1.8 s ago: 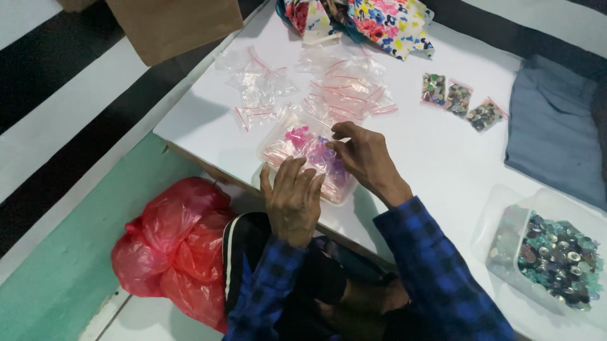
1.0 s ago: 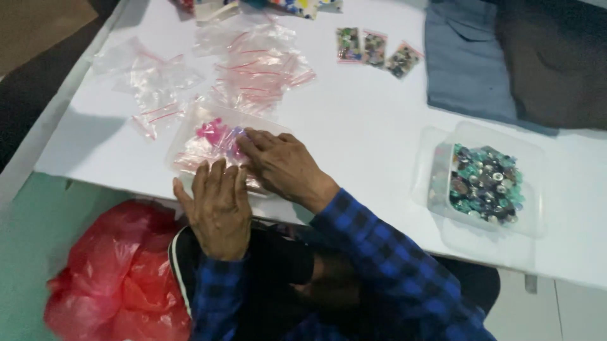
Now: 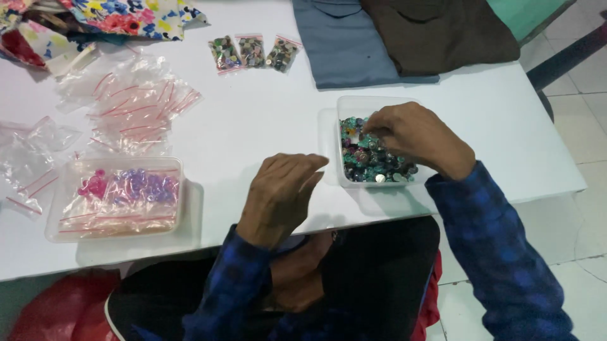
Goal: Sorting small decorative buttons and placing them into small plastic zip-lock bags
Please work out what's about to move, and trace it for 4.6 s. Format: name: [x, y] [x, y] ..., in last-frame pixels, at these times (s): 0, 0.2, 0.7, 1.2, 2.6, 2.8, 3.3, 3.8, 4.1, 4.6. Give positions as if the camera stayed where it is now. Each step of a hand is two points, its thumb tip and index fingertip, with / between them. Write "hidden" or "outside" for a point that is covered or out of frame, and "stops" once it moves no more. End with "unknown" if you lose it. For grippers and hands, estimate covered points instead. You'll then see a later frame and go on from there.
left hand: [324, 175]/[329, 161] [348, 143]/[357, 134] [344, 137]/[352, 132] [356, 139]/[351, 143] [339, 135]/[348, 122] [345, 132]/[350, 114] [343, 118]/[353, 110] [341, 114]/[350, 104] [344, 122]/[355, 104] [338, 117]/[353, 108]
right hand: [376, 134]/[367, 130] [378, 131]/[369, 131] [364, 133]/[370, 134] [386, 142]/[381, 143] [361, 134]/[362, 134] [357, 138]/[358, 135] [372, 132]/[366, 129] [369, 146]/[366, 140] [353, 138]/[355, 136] [372, 133]/[372, 133]

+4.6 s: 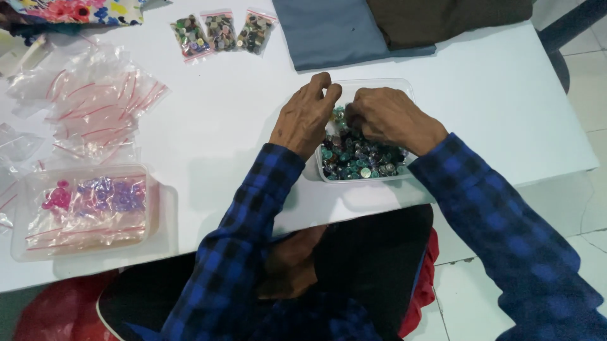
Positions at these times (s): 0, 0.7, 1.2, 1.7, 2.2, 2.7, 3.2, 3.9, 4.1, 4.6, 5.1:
teal button: hidden [341, 113] [343, 113] [296, 118] [239, 171] [234, 173] [238, 170] hidden hidden hidden hidden
translucent purple button: hidden hidden [354, 113] [296, 143] [246, 169] [242, 168] [245, 168] [255, 172] stops
left hand: [321, 106]/[335, 96] [338, 119]/[344, 102] [343, 118]/[342, 108] [303, 126]/[295, 113] [242, 175]/[234, 169] [237, 177]/[231, 171] [237, 174]/[233, 169] [344, 139]/[342, 129] [342, 135]/[344, 129] [346, 121]/[352, 126] [351, 121]/[350, 117]
right hand: [360, 121]/[360, 121] [350, 112]/[344, 107] [353, 102]/[345, 103] [295, 131]/[295, 115] [249, 172]/[243, 165] [239, 175]/[237, 161] [243, 169]/[237, 159] [379, 128]/[369, 117] [377, 131]/[368, 127] [396, 127]/[384, 127] [398, 131]/[388, 130]

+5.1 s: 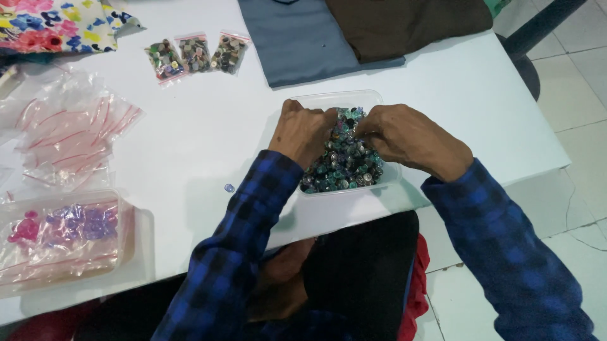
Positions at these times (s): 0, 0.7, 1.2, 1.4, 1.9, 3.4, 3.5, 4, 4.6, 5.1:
small bunch of purple buttons: hidden hidden hidden hidden hidden hidden hidden [349, 128] [280, 166] [227, 195]
left hand: [324, 131]/[323, 128] [326, 125]/[328, 121] [328, 123]/[327, 116] [325, 122]/[328, 116] [326, 124]/[327, 119] [330, 133]/[333, 122] [329, 131]/[334, 122] [349, 129]/[338, 126] [252, 165]/[246, 168] [224, 201]/[214, 197]
right hand: [368, 138]/[359, 138] [370, 138]/[360, 135] [348, 164]/[337, 156] [365, 146]/[352, 138] [352, 171]/[347, 168] [365, 146]/[353, 142] [362, 141]/[351, 134] [348, 130]/[343, 120] [276, 175]/[263, 162] [223, 203]/[209, 201]

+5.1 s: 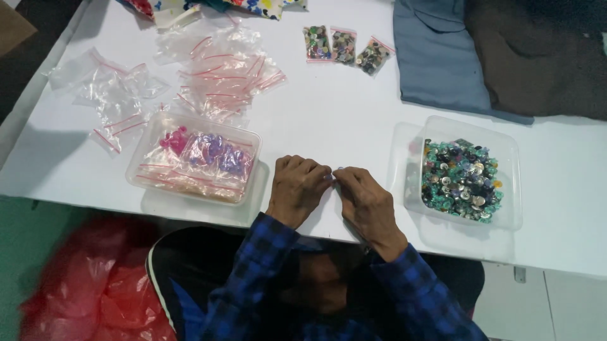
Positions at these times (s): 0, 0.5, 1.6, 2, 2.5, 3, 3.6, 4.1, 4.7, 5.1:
left hand: [330, 181]/[327, 174] [332, 183]/[329, 170] [336, 184]/[328, 153] [417, 184]/[415, 180] [437, 168]/[455, 166] [455, 170]/[471, 157] [443, 159]/[468, 148] [437, 175]/[441, 179] [446, 152]/[462, 150] [456, 147]/[465, 141]
right hand: [342, 182]/[334, 175] [339, 185]/[343, 164] [343, 190]/[350, 166] [471, 194]/[476, 182] [467, 172]/[456, 161] [483, 176]/[477, 167] [469, 190]/[462, 174] [486, 184]/[475, 169] [464, 180]/[456, 170] [477, 168]/[465, 160]

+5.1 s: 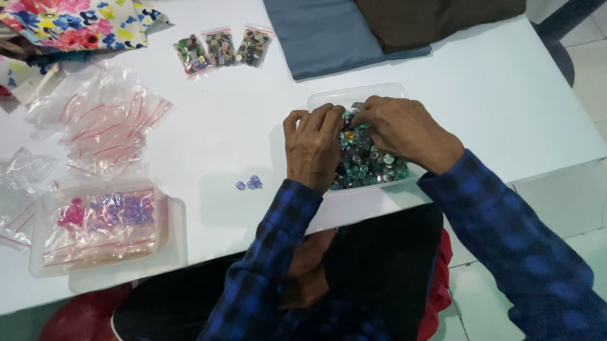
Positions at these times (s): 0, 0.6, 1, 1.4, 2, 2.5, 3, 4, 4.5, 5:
translucent purple button: hidden hidden hidden hidden hidden hidden hidden [349, 142] [252, 204] [248, 202]
left hand: [339, 119]/[343, 111] [339, 118]/[338, 111] [337, 121]/[336, 115] [353, 126]/[355, 121] [352, 130]/[348, 127] [354, 133]/[354, 131] [345, 136]/[345, 133] [334, 143]/[342, 148] [246, 206]/[238, 202] [246, 205]/[240, 199]
right hand: [370, 130]/[359, 126] [361, 132]/[356, 136] [343, 135]/[346, 138] [361, 121]/[352, 112] [360, 130]/[353, 123] [355, 130]/[346, 122] [368, 132]/[362, 127] [353, 147]/[346, 136] [256, 207]/[252, 204] [250, 204]/[247, 200]

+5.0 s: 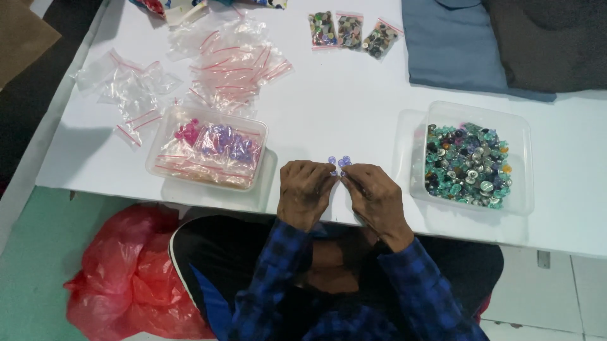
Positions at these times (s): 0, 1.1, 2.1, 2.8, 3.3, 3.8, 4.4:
left hand: [336, 177]/[334, 169] [337, 177]/[340, 159] [339, 178]/[333, 156] [338, 178]/[332, 156] [340, 177]/[336, 155] [437, 175]/[443, 166] [443, 149]/[455, 144]
right hand: [343, 177]/[343, 172] [345, 181]/[351, 156] [347, 178]/[354, 156] [344, 178]/[352, 158] [352, 177]/[358, 156] [491, 153]/[486, 146] [469, 135]/[464, 121]

